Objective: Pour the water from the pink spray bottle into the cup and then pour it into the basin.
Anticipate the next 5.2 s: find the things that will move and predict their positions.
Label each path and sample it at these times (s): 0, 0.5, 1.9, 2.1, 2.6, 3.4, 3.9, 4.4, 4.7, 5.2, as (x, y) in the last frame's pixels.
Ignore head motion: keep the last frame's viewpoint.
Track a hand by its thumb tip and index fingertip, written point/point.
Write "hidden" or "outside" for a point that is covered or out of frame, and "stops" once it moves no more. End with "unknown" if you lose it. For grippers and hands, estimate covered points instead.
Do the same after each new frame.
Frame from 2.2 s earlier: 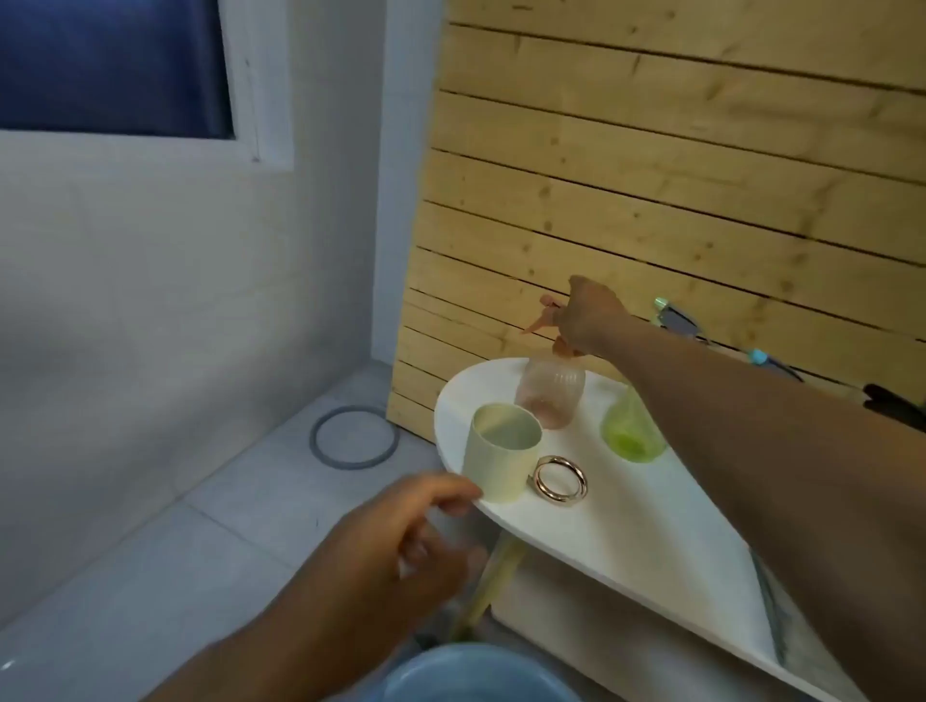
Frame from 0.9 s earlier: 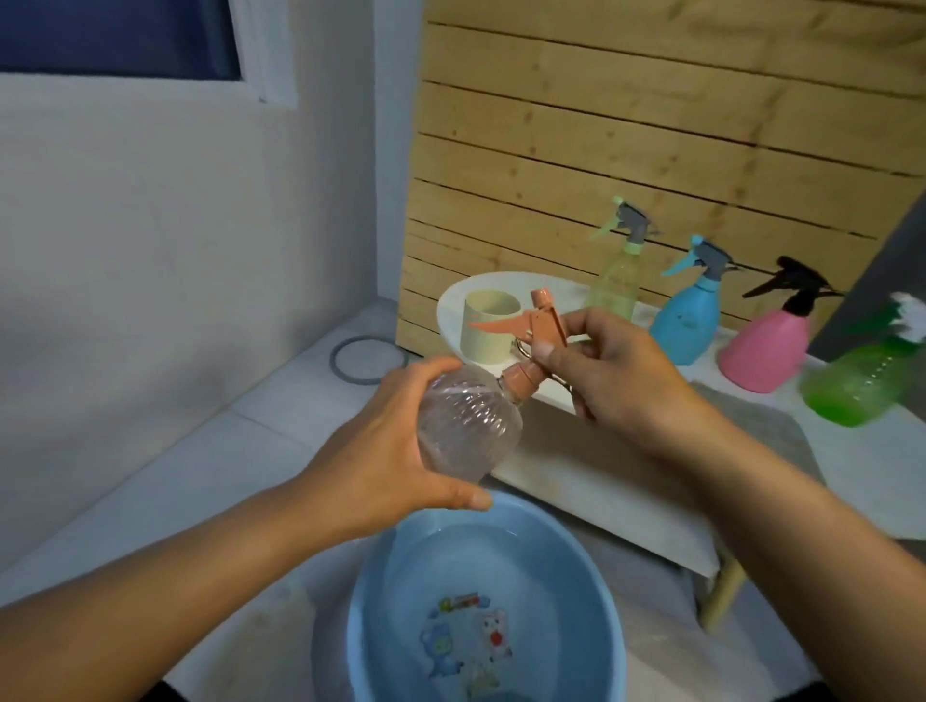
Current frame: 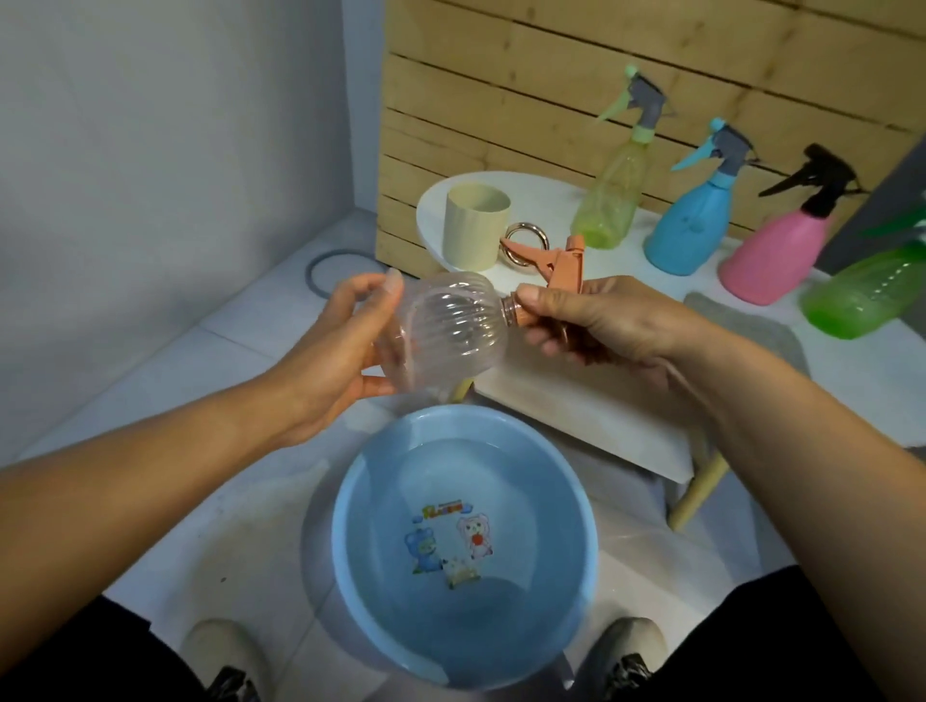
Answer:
clear pink ribbed bottle: (446, 330) (441, 347) (458, 295) (449, 306) (440, 321) (416, 421) (411, 454) (408, 464) (413, 456) (415, 425)
orange spray trigger head with tube: (558, 271) (564, 280) (667, 308) (667, 303) stops
pale yellow cup with ring handle: (476, 226) (476, 226) (476, 226) (476, 226) (477, 225) (486, 340) (498, 483) (508, 501) (484, 524) (476, 469)
left hand: (412, 286)/(406, 285) (403, 280)/(445, 348) (468, 333)/(461, 303) (458, 342)/(445, 310) (453, 366)/(424, 299) (424, 480)/(412, 379) (415, 510)/(407, 421) (414, 519)/(407, 430) (417, 511)/(408, 422) (406, 478)/(413, 383)
right hand: (515, 291)/(519, 324) (517, 314)/(520, 326) (666, 295)/(655, 303) (665, 293)/(678, 324) (521, 209)/(529, 236) (525, 327)/(549, 354) (532, 468)/(532, 472) (532, 513)/(527, 502) (507, 524)/(514, 523) (512, 467)/(526, 482)

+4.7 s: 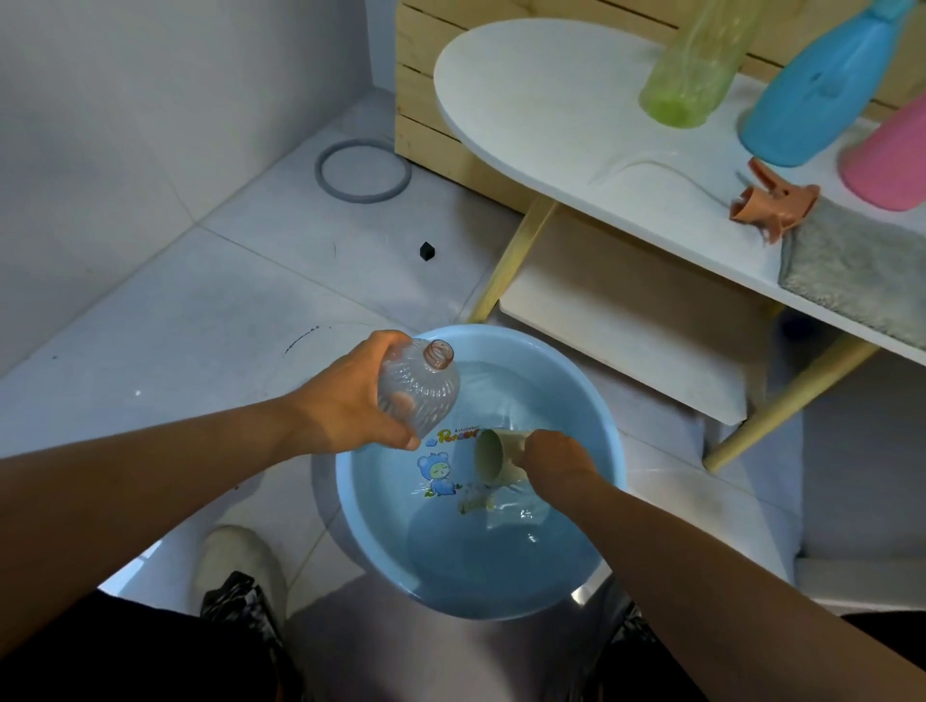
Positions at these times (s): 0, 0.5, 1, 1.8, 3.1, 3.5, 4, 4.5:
clear pink ribbed bottle: (420, 385) (420, 350) (448, 318) (462, 338) stops
pale yellow cup with ring handle: (501, 456) (491, 408) (579, 285) (555, 267) stops
left hand: (421, 448)/(416, 345) (408, 412)/(419, 299) (427, 390)/(448, 260) (459, 416)/(460, 278) (466, 422)/(463, 283) stops
right hand: (526, 458)/(533, 458) (537, 403)/(552, 421) (646, 253)/(690, 280) (622, 231)/(661, 275) (622, 228)/(667, 272) (622, 227)/(661, 270) stops

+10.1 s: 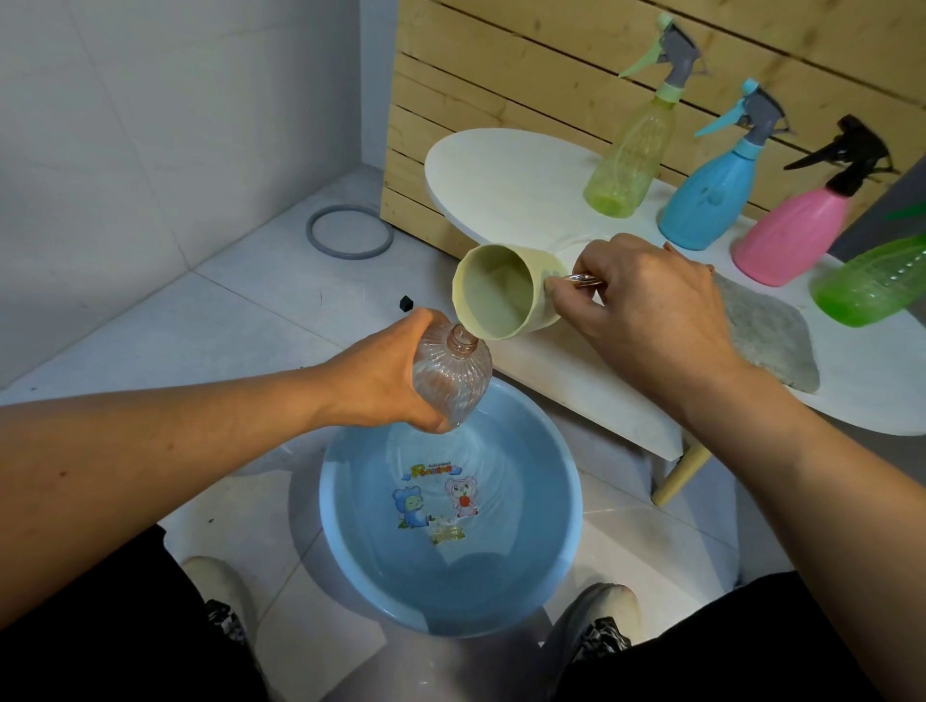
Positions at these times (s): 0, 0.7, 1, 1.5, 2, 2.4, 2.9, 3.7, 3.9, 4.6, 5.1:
pale yellow cup with ring handle: (505, 291) (503, 289) (502, 288) (502, 286) (502, 283) (500, 280) (497, 272) (486, 258) (485, 267) (493, 363) (487, 454)
right hand: (555, 269)/(587, 292) (554, 265)/(587, 287) (551, 267)/(585, 285) (549, 266)/(586, 284) (549, 265)/(583, 281) (545, 265)/(581, 280) (542, 265)/(578, 276) (532, 264)/(566, 277) (535, 270)/(562, 285) (521, 375)/(524, 387) (507, 456)/(507, 453)

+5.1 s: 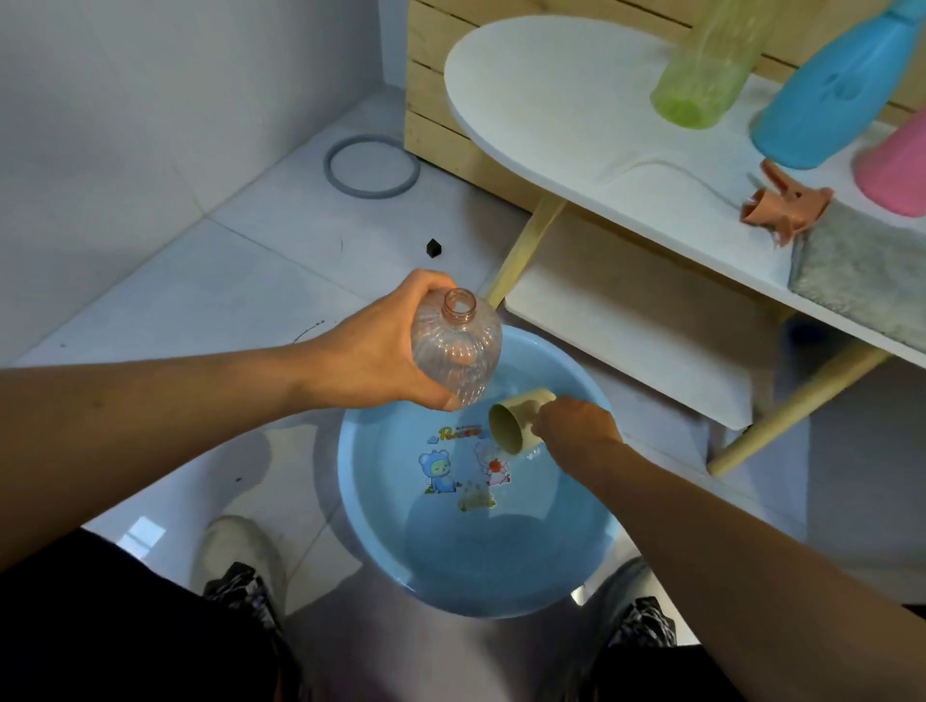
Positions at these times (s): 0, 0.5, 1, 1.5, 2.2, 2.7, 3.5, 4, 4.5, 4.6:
clear pink ribbed bottle: (457, 344) (462, 341) (446, 314) (465, 292) (483, 323) (482, 325) stops
pale yellow cup with ring handle: (519, 421) (490, 452) (513, 360) (599, 165) (577, 210) (569, 214) (564, 208) stops
left hand: (461, 405)/(461, 294) (467, 400)/(467, 291) (451, 383)/(450, 255) (478, 360)/(470, 216) (489, 396)/(488, 255) (489, 399)/(486, 259) (490, 403)/(486, 260) stops
right hand: (542, 425)/(542, 420) (523, 452)/(523, 462) (552, 364)/(571, 388) (685, 146)/(710, 212) (666, 175)/(693, 196) (657, 181)/(699, 233) (656, 177)/(699, 226) (652, 178)/(701, 227) (652, 177)/(698, 224) (650, 177)/(694, 221)

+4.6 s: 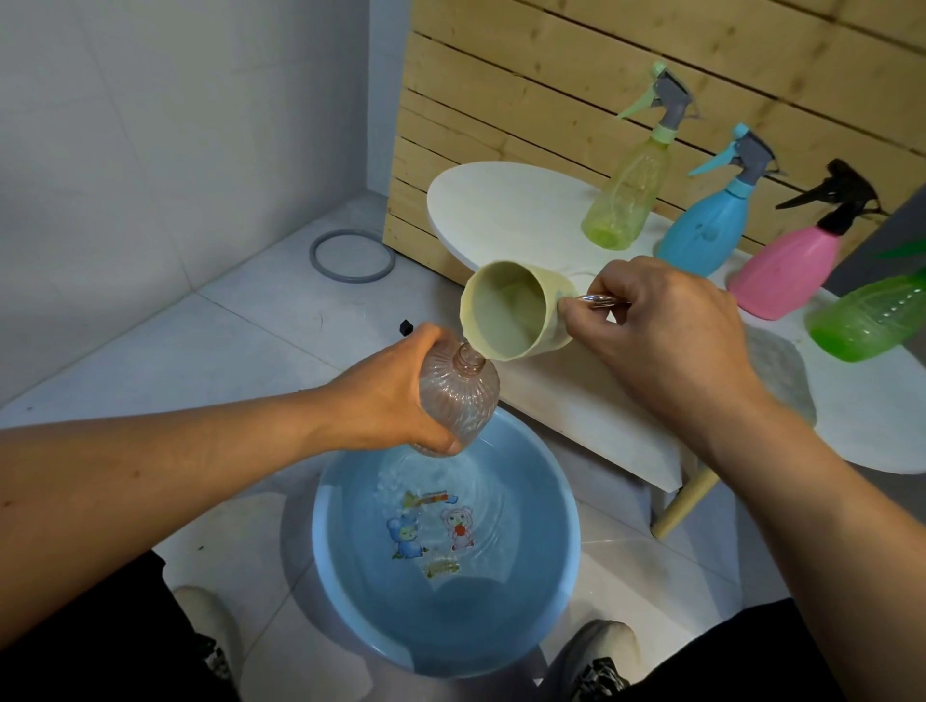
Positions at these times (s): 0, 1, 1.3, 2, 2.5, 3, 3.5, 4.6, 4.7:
pale yellow cup with ring handle: (515, 310) (514, 309) (513, 309) (512, 308) (511, 304) (508, 300) (504, 296) (519, 279) (507, 304)
right hand: (570, 293)/(599, 321) (568, 294)/(599, 320) (566, 292)/(597, 319) (561, 292)/(592, 312) (560, 292)/(590, 310) (555, 290)/(590, 310) (552, 291)/(591, 307) (569, 277)/(576, 321) (548, 295)/(560, 332)

